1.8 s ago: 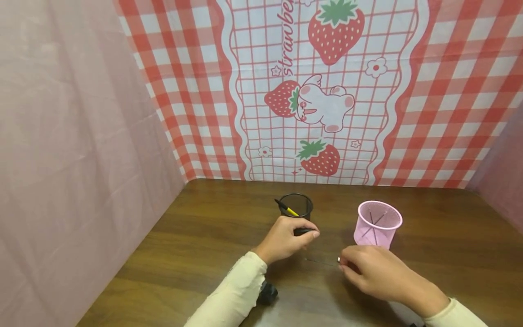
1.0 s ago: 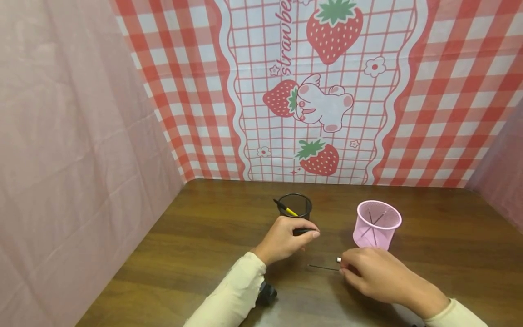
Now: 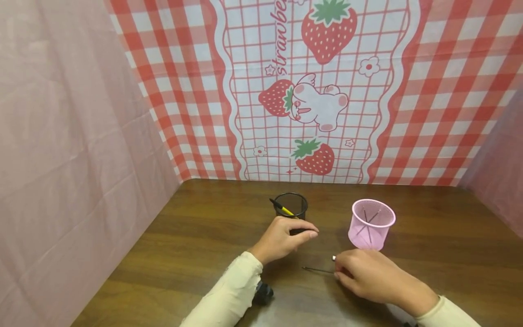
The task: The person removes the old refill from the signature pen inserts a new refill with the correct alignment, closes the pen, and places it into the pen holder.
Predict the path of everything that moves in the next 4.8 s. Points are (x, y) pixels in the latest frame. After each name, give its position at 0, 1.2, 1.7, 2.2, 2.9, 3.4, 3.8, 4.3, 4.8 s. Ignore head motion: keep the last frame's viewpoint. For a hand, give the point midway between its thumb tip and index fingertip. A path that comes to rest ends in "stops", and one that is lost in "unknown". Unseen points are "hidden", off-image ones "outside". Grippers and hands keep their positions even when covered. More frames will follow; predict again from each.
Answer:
left hand: (322, 232) (312, 226) (313, 224) (317, 229) (320, 232) (321, 234) stops
right hand: (342, 275) (341, 281) (344, 283) (345, 283) (342, 282) (340, 274) (345, 260) (351, 246) (356, 226)

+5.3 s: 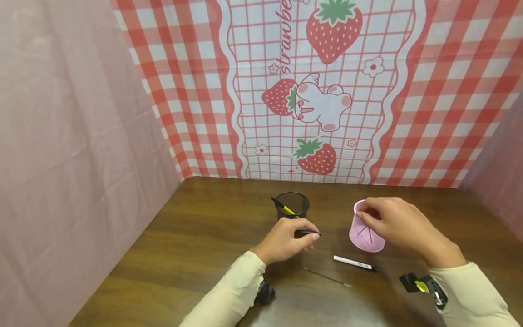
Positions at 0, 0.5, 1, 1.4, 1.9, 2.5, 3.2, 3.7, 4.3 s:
right hand: (361, 214) (370, 207) (371, 209) (368, 208) (366, 210) (361, 210) (366, 213) stops

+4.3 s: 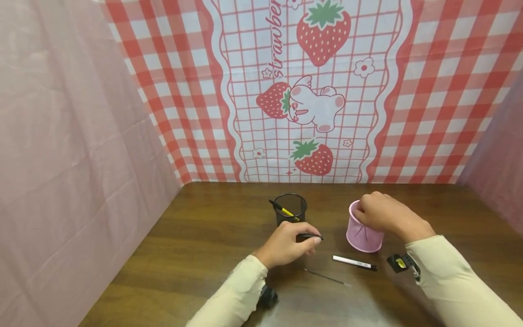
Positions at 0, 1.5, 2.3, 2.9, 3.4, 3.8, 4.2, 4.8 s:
thin pen refill: (364, 230) (366, 212) (365, 199) (362, 199) (365, 204) stops
right hand: (361, 214) (363, 194) (358, 191) (356, 193) (358, 200) (359, 203) (358, 207) (361, 209)

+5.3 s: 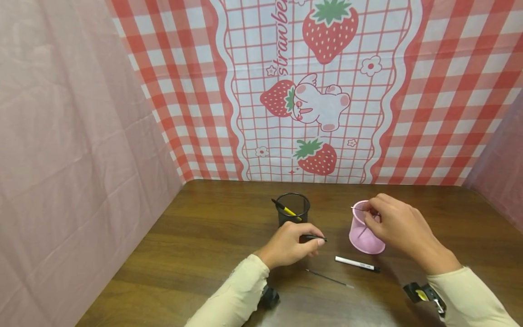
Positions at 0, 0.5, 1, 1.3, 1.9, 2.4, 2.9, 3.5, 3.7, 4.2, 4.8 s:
thin pen refill: (369, 213) (370, 216) (371, 217) (372, 217) (369, 218) (369, 217) (365, 217) (362, 220) (363, 221) (359, 225) (359, 226)
right hand: (368, 213) (370, 215) (370, 217) (370, 216) (367, 218) (368, 216) (367, 218) (365, 222) (367, 224) (365, 228) (364, 230)

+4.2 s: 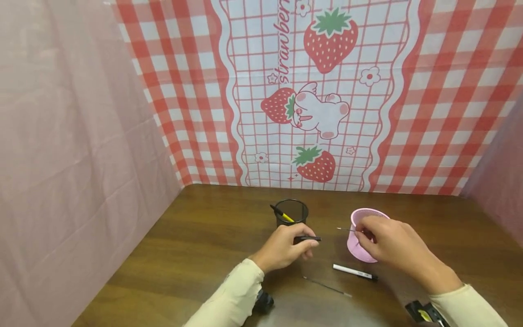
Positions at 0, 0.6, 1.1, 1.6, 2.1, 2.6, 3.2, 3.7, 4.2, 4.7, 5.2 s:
thin pen refill: (358, 232) (358, 232) (353, 237) (346, 240) (344, 236) (341, 238) (339, 238) (339, 239) (338, 240) (335, 241) (332, 242)
right hand: (363, 235) (363, 237) (355, 241) (349, 242) (348, 239) (344, 240) (342, 240) (343, 241) (341, 241) (341, 243) (337, 243)

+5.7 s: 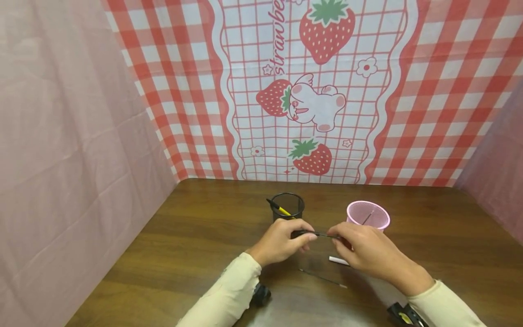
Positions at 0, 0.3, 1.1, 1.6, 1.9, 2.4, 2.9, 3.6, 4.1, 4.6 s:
right hand: (334, 237) (331, 238) (326, 239) (326, 241) (326, 240) (325, 242) (325, 242) (332, 240) (337, 242) (348, 255)

